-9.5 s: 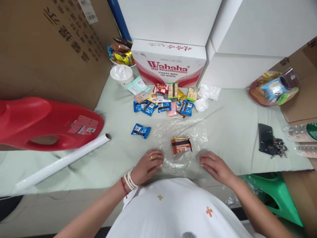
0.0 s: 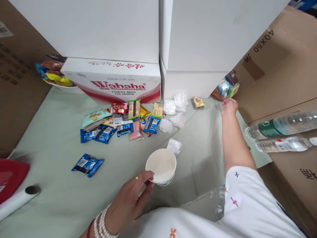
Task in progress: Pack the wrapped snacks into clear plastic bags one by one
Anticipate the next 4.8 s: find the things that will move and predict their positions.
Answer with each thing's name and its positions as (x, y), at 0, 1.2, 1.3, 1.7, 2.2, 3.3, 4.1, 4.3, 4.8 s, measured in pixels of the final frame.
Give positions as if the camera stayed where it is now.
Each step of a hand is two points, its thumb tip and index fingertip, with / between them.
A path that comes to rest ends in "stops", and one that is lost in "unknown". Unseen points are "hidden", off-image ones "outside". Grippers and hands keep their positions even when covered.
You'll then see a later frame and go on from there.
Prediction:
white paper bowl with blue pattern: (161, 167) (222, 106) stops
white tray of snacks: (55, 74) (55, 74) (55, 74) (55, 74) (57, 73) (66, 141) stops
blue snack packet: (88, 165) (91, 165) (109, 148) (126, 151) stops
folded clear plastic bag: (174, 146) hidden hidden (169, 151) (172, 147) stops
clear plastic bag: hidden hidden hidden hidden hidden (179, 121) (163, 155) (148, 169) (147, 170)
amber bowl of snacks: (225, 88) (218, 90) stops
left hand: (149, 183)/(155, 178) (94, 172)/(91, 160) (111, 157)/(107, 146) (90, 123)/(92, 124) (71, 96)/(72, 91) (97, 181)/(101, 175) (137, 167)/(139, 167) (138, 172)/(142, 167) (142, 181)/(147, 178)
right hand: (229, 92)/(224, 94) (154, 144)/(151, 141) (147, 137)/(144, 132) (167, 149)/(165, 147) (183, 162)/(182, 158) (184, 127)/(185, 121) (165, 166)/(170, 168) (147, 177)/(151, 177) (152, 167)/(162, 173)

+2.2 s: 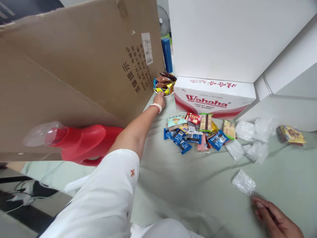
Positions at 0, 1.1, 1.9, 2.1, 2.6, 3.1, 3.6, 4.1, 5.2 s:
white tray of snacks: (164, 85) (162, 135) stops
clear plastic bag: hidden (258, 152) (244, 192) (223, 198) (221, 198) (215, 194) (209, 179) (214, 186) (220, 187)
left hand: (165, 101)/(166, 97) (176, 179)/(177, 174) (213, 188)/(208, 187) (215, 196)/(211, 188) (216, 208)/(218, 206) (206, 187)/(205, 190) (187, 172)/(184, 171) (194, 175)/(191, 173) (202, 186)/(204, 185)
right hand: (256, 209)/(251, 201) (265, 163)/(266, 155) (252, 212)/(249, 213) (229, 212)/(226, 210) (232, 202)/(237, 213) (224, 197)/(226, 196) (235, 210)/(234, 207) (253, 237)/(246, 229) (208, 183)/(207, 183)

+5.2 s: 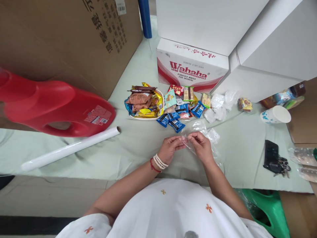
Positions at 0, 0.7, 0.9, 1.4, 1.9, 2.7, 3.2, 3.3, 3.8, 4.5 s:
folded clear plastic bag: (213, 136) (213, 136) (213, 136) (213, 136) (213, 136) (213, 136) (213, 136) (215, 136) (219, 133) (208, 118)
clear plastic bag: (197, 138) (198, 139) (198, 138) (195, 138) (193, 141) (185, 153) (188, 147) (188, 147) (186, 149) (182, 153)
left hand: (184, 138)/(185, 139) (184, 138)/(185, 140) (183, 136)/(184, 137) (187, 140)/(186, 139) (189, 143)/(186, 144) (172, 141)/(164, 133) (170, 148)/(174, 141) (174, 156)/(182, 150) (165, 178)/(176, 150) (158, 178)/(169, 151)
right hand: (188, 136)/(188, 138) (189, 138)/(188, 138) (184, 144)/(185, 142) (187, 143)/(187, 145) (189, 143)/(188, 143) (201, 142)/(203, 144) (206, 133)/(206, 136) (209, 132)/(208, 135) (224, 125)/(222, 126) (209, 131)/(201, 123)

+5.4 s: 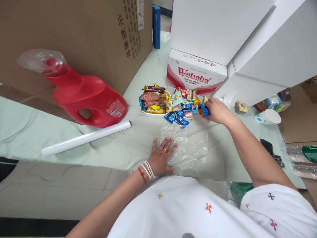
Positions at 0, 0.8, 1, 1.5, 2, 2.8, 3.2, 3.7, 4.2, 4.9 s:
blue snack packet: (205, 110) (185, 148) (185, 148) (185, 148) (187, 146) (185, 145) (180, 146) (176, 149) (184, 144) (174, 146)
clear plastic bag: (187, 149) (183, 149) (184, 146) (183, 140) (185, 138) (185, 144) (185, 143) (178, 149) (189, 144) (170, 151)
left hand: (174, 172)/(177, 146) (161, 170)/(165, 171) (164, 159)/(166, 161) (168, 141)/(170, 136) (187, 149)/(190, 144) (183, 152)/(186, 151) (180, 147)/(182, 135) (159, 166)/(166, 164) (180, 154)/(185, 153) (164, 148)/(163, 142)
right hand: (201, 118)/(202, 110) (201, 172)/(196, 170) (207, 162)/(202, 162) (197, 137)/(196, 142) (201, 129)/(199, 126) (190, 152)/(188, 155) (186, 155)/(185, 157) (186, 154)/(184, 157) (196, 143)/(196, 136) (180, 152)/(173, 151)

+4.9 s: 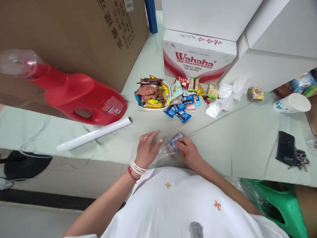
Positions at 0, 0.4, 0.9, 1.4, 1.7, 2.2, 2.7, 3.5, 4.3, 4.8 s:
blue snack packet: (175, 141) (170, 144) (172, 141) (170, 142) (176, 141) (231, 122) (247, 100) stops
clear plastic bag: (170, 147) (167, 151) (173, 141) (171, 142) (178, 141) (232, 122) (247, 100) stops
clear plastic bag: (227, 104) (227, 104) (227, 104) (227, 104) (227, 104) (227, 104) (227, 104) (203, 133) (190, 133) (202, 134)
left hand: (163, 144)/(163, 138) (168, 150)/(167, 154) (171, 146)/(171, 141) (163, 144)/(167, 135) (171, 148)/(173, 133) (193, 137)/(189, 135) (180, 144)/(177, 143) (201, 137)/(199, 133) (186, 126)/(181, 129) (194, 134)/(189, 122)
right hand: (181, 147)/(174, 146) (179, 156)/(172, 151) (183, 153)/(175, 143) (176, 151)/(169, 144) (181, 141)/(174, 139) (233, 126)/(230, 126) (250, 101)/(255, 101) (207, 131)/(206, 135) (199, 135)/(198, 137) (210, 130)/(209, 132)

